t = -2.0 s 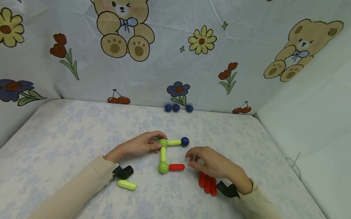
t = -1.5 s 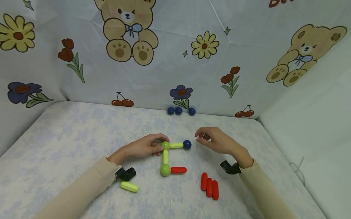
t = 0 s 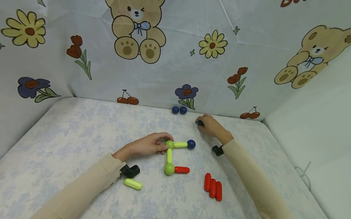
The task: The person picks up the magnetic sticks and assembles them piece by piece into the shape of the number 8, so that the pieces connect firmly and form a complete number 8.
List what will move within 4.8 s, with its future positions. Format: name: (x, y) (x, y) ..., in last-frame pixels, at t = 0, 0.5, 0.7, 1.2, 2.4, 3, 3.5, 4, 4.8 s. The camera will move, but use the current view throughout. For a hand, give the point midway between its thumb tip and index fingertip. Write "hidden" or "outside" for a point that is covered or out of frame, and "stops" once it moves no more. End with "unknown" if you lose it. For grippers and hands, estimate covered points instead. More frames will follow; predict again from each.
blue magnetic ball: (200, 123) (207, 138) (208, 139) (207, 140) (196, 167) (193, 166) stops
right hand: (200, 125) (206, 140) (207, 141) (204, 142) (191, 174) (189, 174) stops

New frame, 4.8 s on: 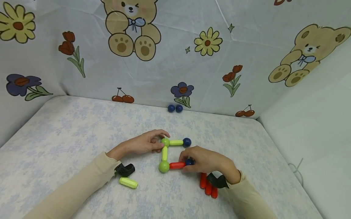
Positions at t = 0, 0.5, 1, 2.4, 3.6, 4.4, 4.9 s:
red magnetic stick: (203, 181) (203, 181) (203, 181) (203, 181) (200, 176) (197, 162) (196, 154)
left hand: (169, 143) (172, 158) (173, 172) (171, 169) stops
right hand: (184, 170) (185, 168) (186, 167) (204, 177) (201, 180) (195, 164) (193, 155)

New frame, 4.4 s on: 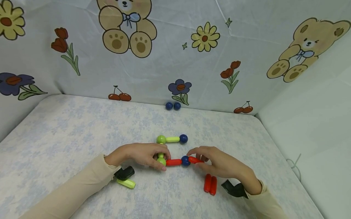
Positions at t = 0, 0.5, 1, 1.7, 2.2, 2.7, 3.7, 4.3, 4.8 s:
red magnetic stick: (195, 161) (194, 152) (190, 147) (187, 149) (184, 150) stops
right hand: (194, 162) (191, 154) (190, 145) (189, 147) (185, 153) (185, 158) stops

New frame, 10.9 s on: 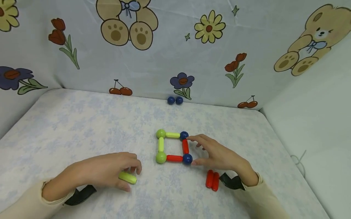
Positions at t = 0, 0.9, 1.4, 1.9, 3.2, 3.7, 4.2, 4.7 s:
lime green magnetic stick: (127, 177) (149, 167) (154, 171) (159, 169) (160, 171) stops
blue magnetic ball: (179, 100) (179, 100) (179, 100) (179, 100) (179, 100) (179, 100) (179, 102) (184, 108)
left hand: (137, 185) (150, 178) (161, 176) (166, 173) stops
right hand: (191, 152) (189, 154) (189, 154) (189, 154) (195, 131) (187, 111) (181, 101) (184, 109)

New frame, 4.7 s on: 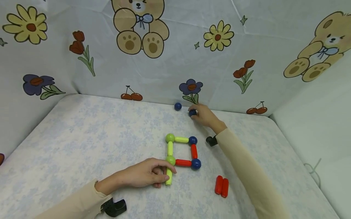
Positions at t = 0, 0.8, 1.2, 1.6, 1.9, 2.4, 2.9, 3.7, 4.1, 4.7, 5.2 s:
blue magnetic ball: (192, 113) (204, 142) (206, 149) (204, 149) (199, 157) (188, 170) (182, 181) (178, 184) (176, 186) (175, 188) (173, 189)
right hand: (192, 114) (204, 144) (205, 150) (203, 152) (197, 159) (187, 174) (180, 186) (175, 189) (174, 190) (172, 193) (171, 193)

